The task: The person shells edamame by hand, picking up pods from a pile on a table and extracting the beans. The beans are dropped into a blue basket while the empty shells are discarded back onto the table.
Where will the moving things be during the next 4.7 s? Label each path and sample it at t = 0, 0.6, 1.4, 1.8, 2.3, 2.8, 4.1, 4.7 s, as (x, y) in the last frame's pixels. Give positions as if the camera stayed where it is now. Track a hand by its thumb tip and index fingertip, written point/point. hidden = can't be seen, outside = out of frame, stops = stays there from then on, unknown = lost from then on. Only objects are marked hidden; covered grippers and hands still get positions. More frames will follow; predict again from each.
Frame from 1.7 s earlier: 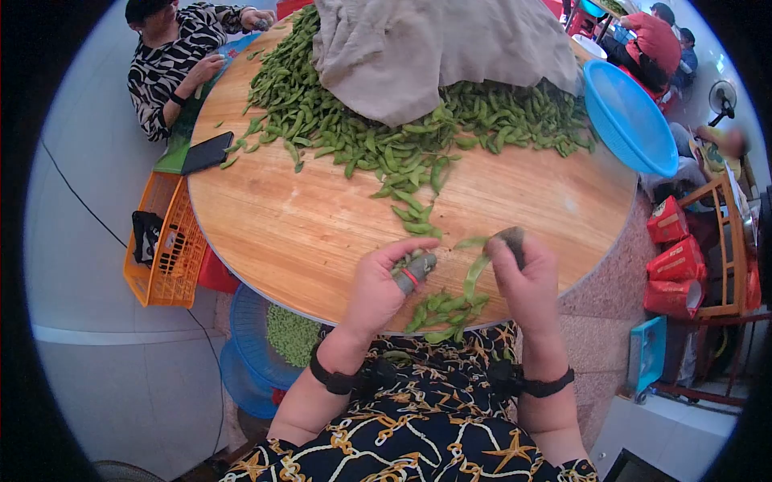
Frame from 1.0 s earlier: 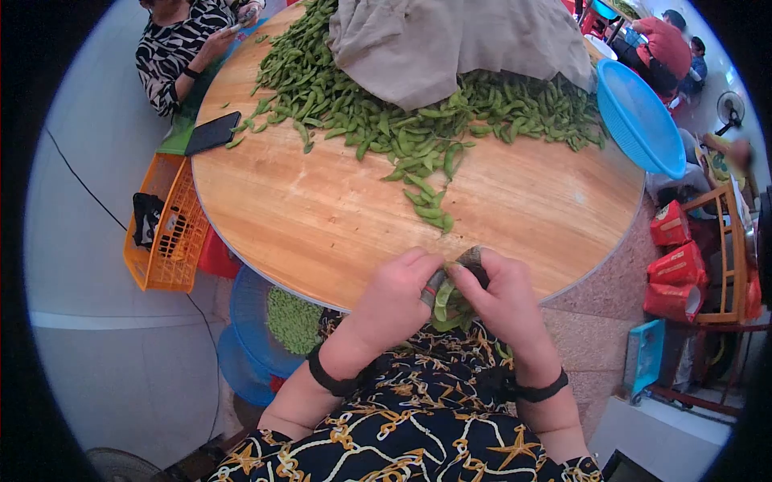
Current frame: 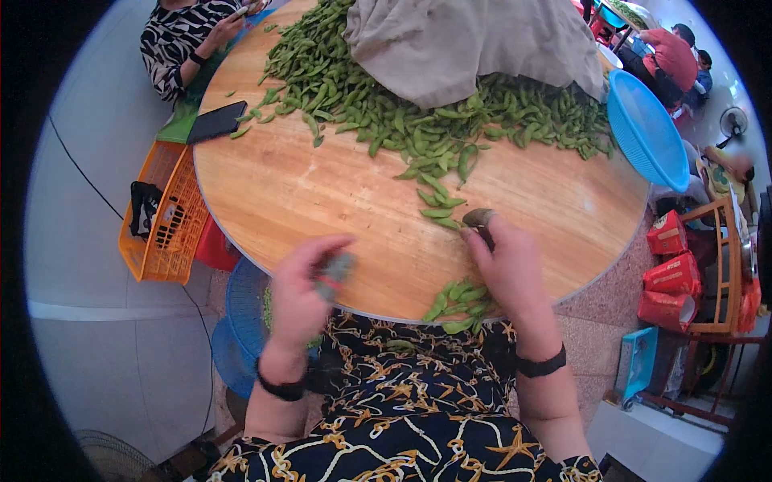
green edamame pod: (449, 223) (461, 247) (457, 266) hidden hidden hidden hidden hidden
green edamame pod: hidden (451, 221) (451, 221) (449, 223) (452, 277) (452, 270) hidden hidden
green edamame pod: (437, 213) (437, 213) (437, 213) (437, 213) (437, 213) (437, 213) (450, 235) (442, 260)
left hand: (347, 265)/(346, 242) (453, 245)/(451, 240) (454, 263)/(448, 250) (415, 264)/(429, 247) (445, 264)/(450, 252) (444, 259)/(439, 253) (436, 254)/(436, 230) (437, 246)/(434, 240)
right hand: (469, 233)/(476, 223) (477, 257)/(469, 284) (466, 263)/(461, 273) (461, 233)/(469, 231) (461, 267)/(462, 286) (461, 269)/(458, 293) (463, 242)/(471, 242) (465, 264)/(460, 292)

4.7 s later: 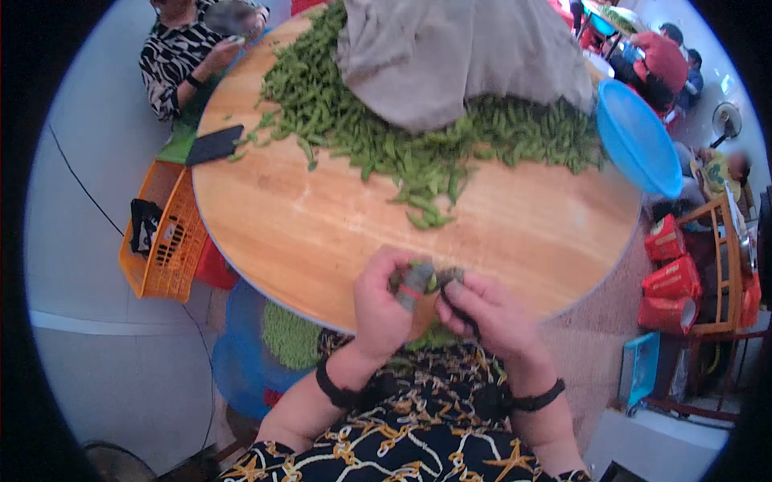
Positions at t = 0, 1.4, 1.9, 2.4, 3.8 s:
green edamame pod: hidden (420, 277) (427, 265) (434, 261) hidden
left hand: (427, 268)/(424, 262) (417, 257)/(420, 271) (441, 277)/(438, 245) (436, 270)/(437, 253) (431, 264)/(430, 265)
right hand: (453, 285)/(450, 312) (433, 272)/(428, 284) (454, 272)/(450, 282) (451, 282)/(449, 280) (445, 278)/(438, 289)

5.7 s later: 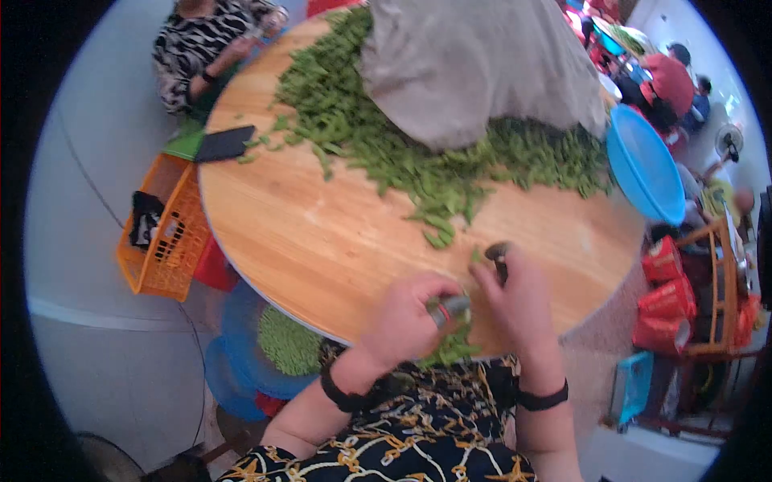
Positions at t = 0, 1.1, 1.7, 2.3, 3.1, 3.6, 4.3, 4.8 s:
short edamame pod: (475, 257) (446, 291) (446, 285) hidden hidden hidden hidden hidden
handful of shelled beans: hidden hidden (422, 296) hidden hidden hidden (434, 283) hidden
left hand: (462, 305)/(457, 297) (435, 287)/(438, 280) (456, 299)/(453, 277) (416, 275)/(422, 260) (453, 318)/(452, 307) (432, 296)/(437, 278) (452, 288)/(450, 267) (448, 284)/(451, 273)
right hand: (481, 269)/(491, 266) (462, 301)/(451, 313) (460, 291)/(453, 298) (441, 247)/(454, 242) (465, 302)/(471, 304) (448, 278)/(457, 279) (461, 285)/(458, 277) (462, 281)/(453, 284)

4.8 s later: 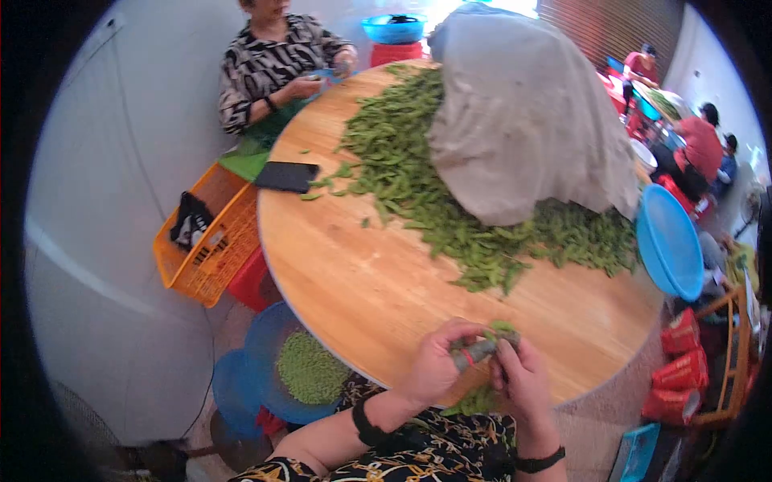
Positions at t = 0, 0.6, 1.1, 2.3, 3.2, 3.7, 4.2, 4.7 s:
short edamame pod: (499, 330) (499, 330) (499, 330) (505, 343) (506, 355) hidden hidden hidden
curved edamame pod: (502, 325) (502, 325) (502, 325) (502, 325) (502, 325) (502, 325) (490, 334) (490, 346)
handful of shelled beans: hidden hidden hidden (462, 352) (473, 351) (479, 350) hidden hidden
right hand: (495, 344)/(487, 346) (497, 351)/(487, 370) (497, 354)/(490, 368) (510, 346)/(511, 350) (500, 354)/(492, 362) (504, 325)/(509, 323) (494, 354)/(491, 363) (498, 358)/(489, 373)

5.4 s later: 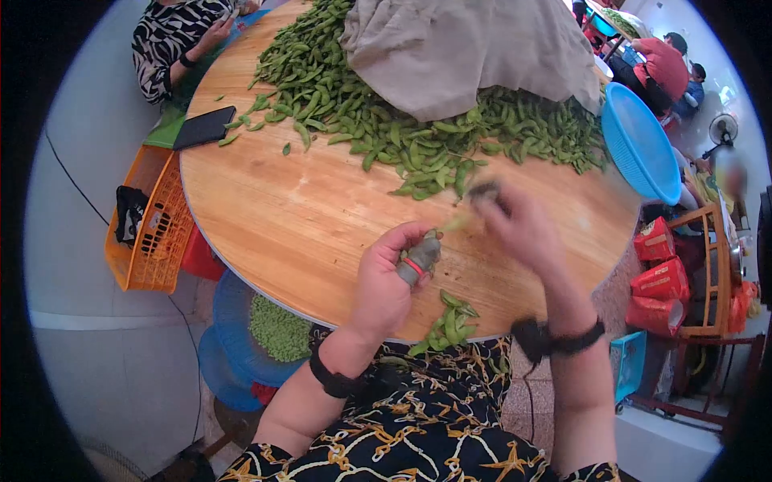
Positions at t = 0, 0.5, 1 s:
edamame pod with stem: (462, 178) (468, 216) (504, 198)
handful of shelled beans: hidden (435, 279) (398, 304)
left hand: (429, 252)/(432, 230) (454, 284)/(471, 269) (431, 310)/(435, 295)
right hand: (476, 203)/(482, 207) (493, 228)/(500, 226) (513, 213)/(516, 223)

